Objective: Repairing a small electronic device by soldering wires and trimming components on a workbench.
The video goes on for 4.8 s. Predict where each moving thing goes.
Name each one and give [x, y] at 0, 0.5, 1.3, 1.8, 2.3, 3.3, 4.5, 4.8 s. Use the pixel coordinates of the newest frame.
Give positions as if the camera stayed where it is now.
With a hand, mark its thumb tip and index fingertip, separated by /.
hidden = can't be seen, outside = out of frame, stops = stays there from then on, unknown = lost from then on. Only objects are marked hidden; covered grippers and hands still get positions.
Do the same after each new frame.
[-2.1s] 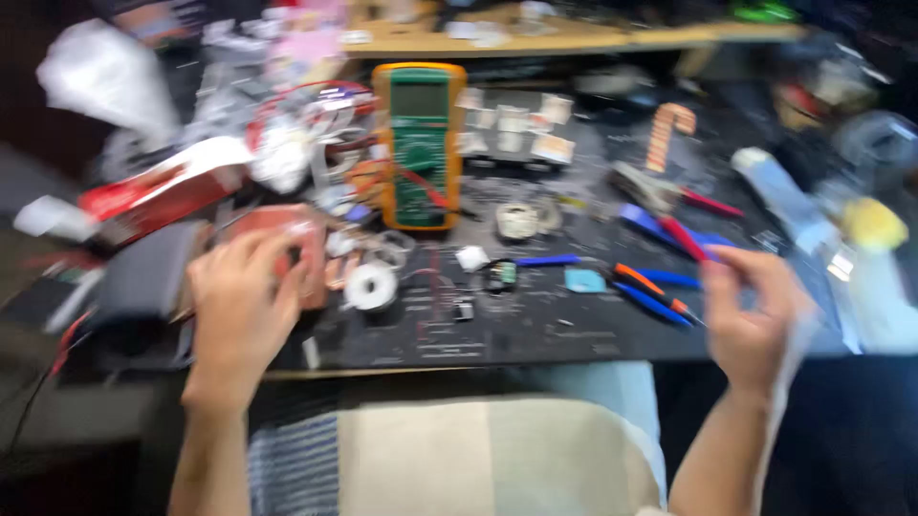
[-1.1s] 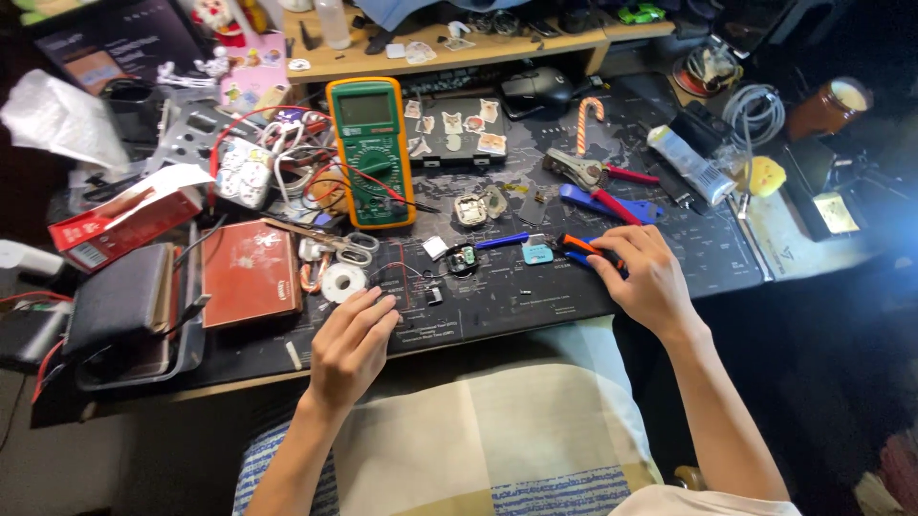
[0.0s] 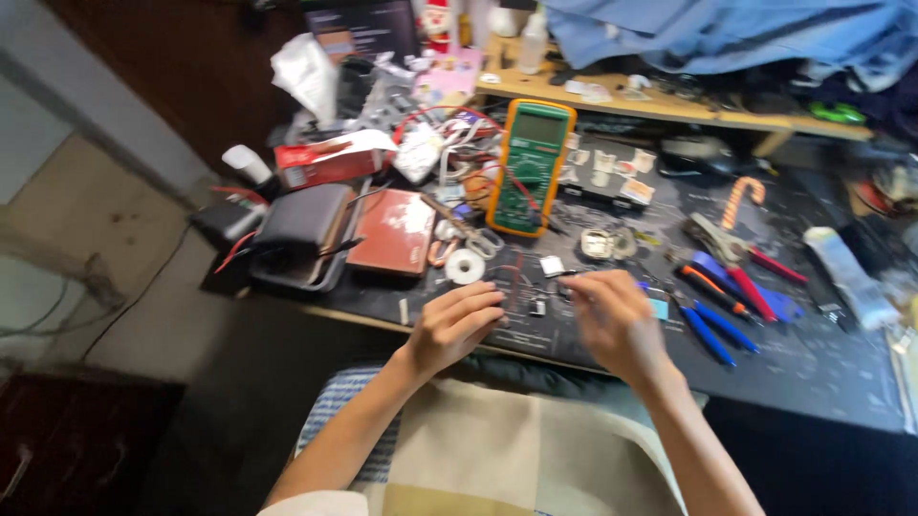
roll of black tape: hidden hidden [470, 312] [472, 311] [475, 309] [471, 307] [409, 236] [416, 228]
scissors with clear handles: [465, 229] [458, 222] [543, 236] [568, 266] [561, 270] [576, 313] [589, 308] [588, 320]
small white plastic bundle: [446, 232] [446, 232] [558, 281] [560, 289] [565, 284] [742, 185] stops
left hand: [504, 316]/[505, 315] [496, 304]/[499, 299] [501, 329]/[492, 278] [498, 326]/[495, 278] [499, 320]/[495, 278] [498, 329]/[485, 263] [416, 248]/[411, 187] [464, 255]/[466, 222]
right hand: [574, 293]/[564, 285] [483, 243]/[491, 239] [561, 262]/[566, 240] [579, 284]/[582, 264] [575, 279]/[573, 260] [592, 352]/[604, 323] [613, 324]/[615, 317] [610, 336]/[615, 331]

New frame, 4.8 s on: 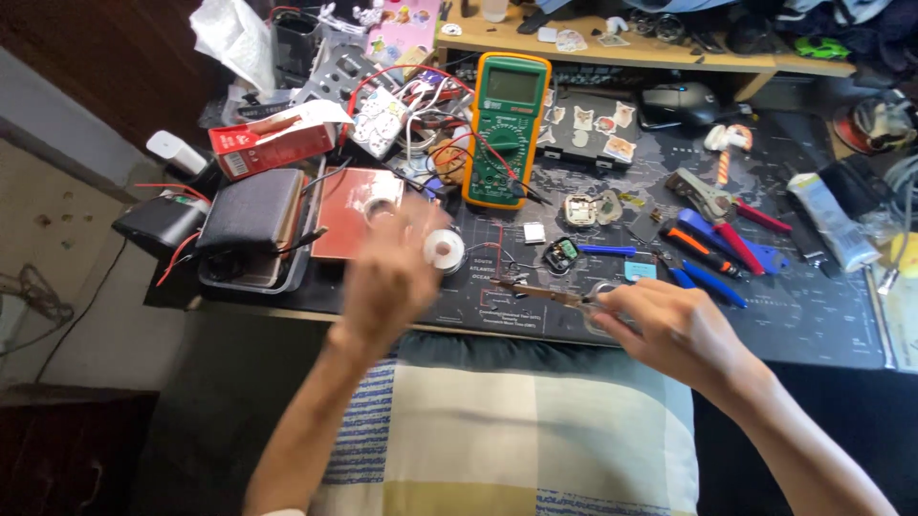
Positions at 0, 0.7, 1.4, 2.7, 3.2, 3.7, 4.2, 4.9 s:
scissors with clear handles: [577, 300] [606, 310] [628, 301] stops
small battery module with wires: [518, 281] [518, 281] [518, 281] [556, 310] [553, 318] stops
strip of black tape: hidden [490, 280] [549, 323] [567, 316] [555, 319] [556, 324] [551, 319] [548, 319]
left hand: [437, 242]/[436, 205] [489, 283]/[490, 287] [543, 329]/[557, 320] [559, 322]/[554, 302] [557, 328]/[548, 313] [550, 323]/[540, 312] [552, 329]/[543, 317] [551, 329]/[543, 320]
right hand: [600, 314]/[605, 309] [627, 332]/[639, 325] [560, 327]/[560, 320] [571, 324]/[576, 308] [562, 326]/[566, 310] [564, 331]/[562, 314] [556, 333]/[561, 328] [557, 323]/[558, 329]

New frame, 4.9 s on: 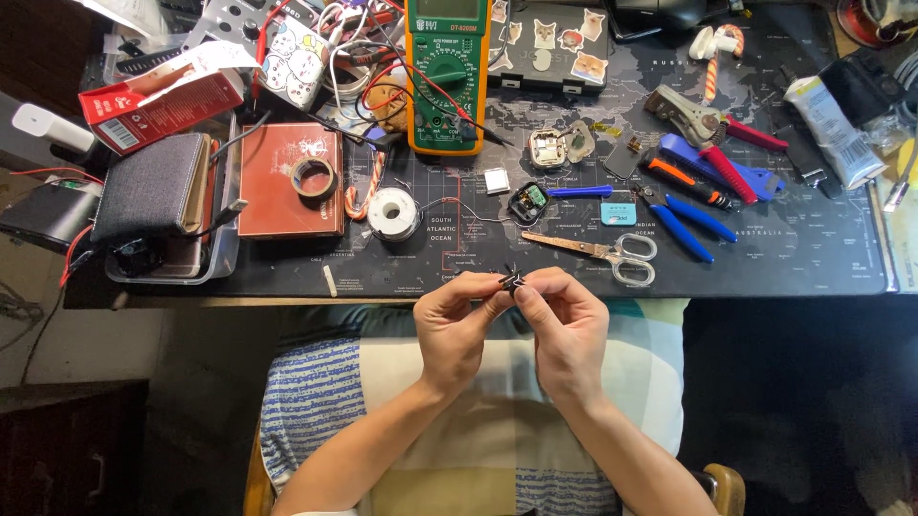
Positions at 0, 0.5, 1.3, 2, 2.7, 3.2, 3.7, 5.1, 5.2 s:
small battery module with wires: [512, 282] [510, 282] [512, 289] [511, 295] [506, 298] [509, 307] [525, 268] [501, 193] [499, 193]
strip of black tape: [512, 284] [511, 285] [513, 289] [512, 295] [510, 298] [513, 307] [525, 271] hidden hidden
left hand: [516, 294]/[506, 285] [508, 291]/[499, 283] [506, 295]/[501, 288] [511, 306]/[503, 292] [506, 299]/[503, 292] [510, 311]/[505, 304] [520, 282]/[518, 265] [498, 205]/[502, 199] [496, 203]/[499, 197]
right hand: [522, 287]/[525, 293] [519, 290]/[524, 284] [522, 288]/[535, 279] [516, 298]/[524, 285] [512, 306]/[519, 295] [513, 312]/[522, 310] [537, 274]/[544, 272] [510, 214]/[514, 210] [508, 216]/[513, 210]

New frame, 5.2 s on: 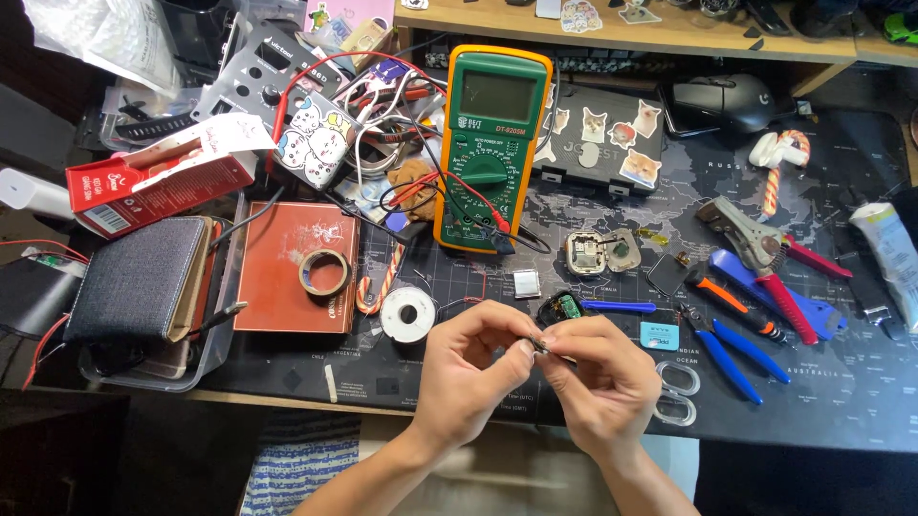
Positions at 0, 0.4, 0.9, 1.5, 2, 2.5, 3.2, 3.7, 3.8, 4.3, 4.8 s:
left hand: [532, 344]/[535, 337] [534, 350]/[532, 341] [539, 357]/[534, 344] [541, 360]/[540, 355] [545, 360]/[543, 344] [530, 335]/[534, 321] [531, 343]/[530, 328] [529, 345]/[530, 338] [529, 346]/[531, 338] [536, 353]/[536, 331] [535, 353]/[535, 322]

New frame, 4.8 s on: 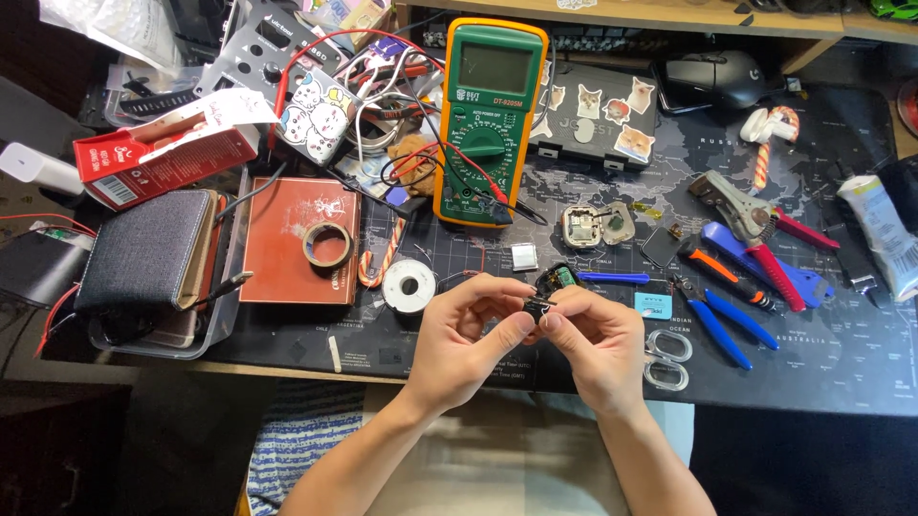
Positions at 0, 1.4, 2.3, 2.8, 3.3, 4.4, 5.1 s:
small battery module with wires: [536, 308] [538, 315] [531, 325] [533, 328] [542, 344] [550, 367] [548, 363]
left hand: [534, 320]/[533, 290] [527, 321]/[526, 307] [514, 322]/[515, 319] [517, 322]/[518, 322] [509, 337]/[539, 348] [534, 363]/[540, 380] [535, 369]/[541, 378]
right hand: [538, 315]/[540, 329] [565, 315]/[571, 311] [559, 345]/[558, 340] [572, 342]/[575, 337] [567, 349]/[554, 339] [554, 359]/[558, 353] [549, 357]/[553, 351]

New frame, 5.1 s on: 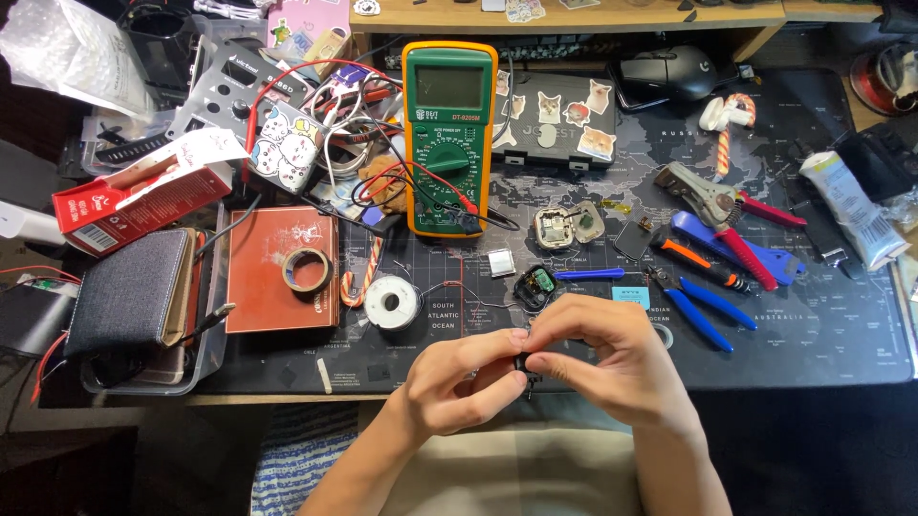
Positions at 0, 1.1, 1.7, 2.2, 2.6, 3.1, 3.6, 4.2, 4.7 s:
small battery module with wires: [524, 364] [504, 351] [507, 355] [514, 342] [511, 345] [504, 341] [507, 342] [509, 345] [513, 359]
left hand: [512, 371]/[519, 379] [478, 344]/[486, 356] [491, 350]/[493, 342] [513, 357]/[508, 301] [513, 360]/[503, 310] [508, 358]/[489, 308] [500, 354]/[478, 303] [505, 355]/[480, 311] [509, 373]/[499, 309]
right hand: [524, 358]/[527, 351] [527, 383]/[529, 354] [540, 371]/[525, 368] [528, 362]/[526, 353] [533, 362]/[529, 349] [525, 362]/[523, 353] [523, 354]/[531, 340] [522, 350]/[530, 341] [525, 379]/[536, 364]

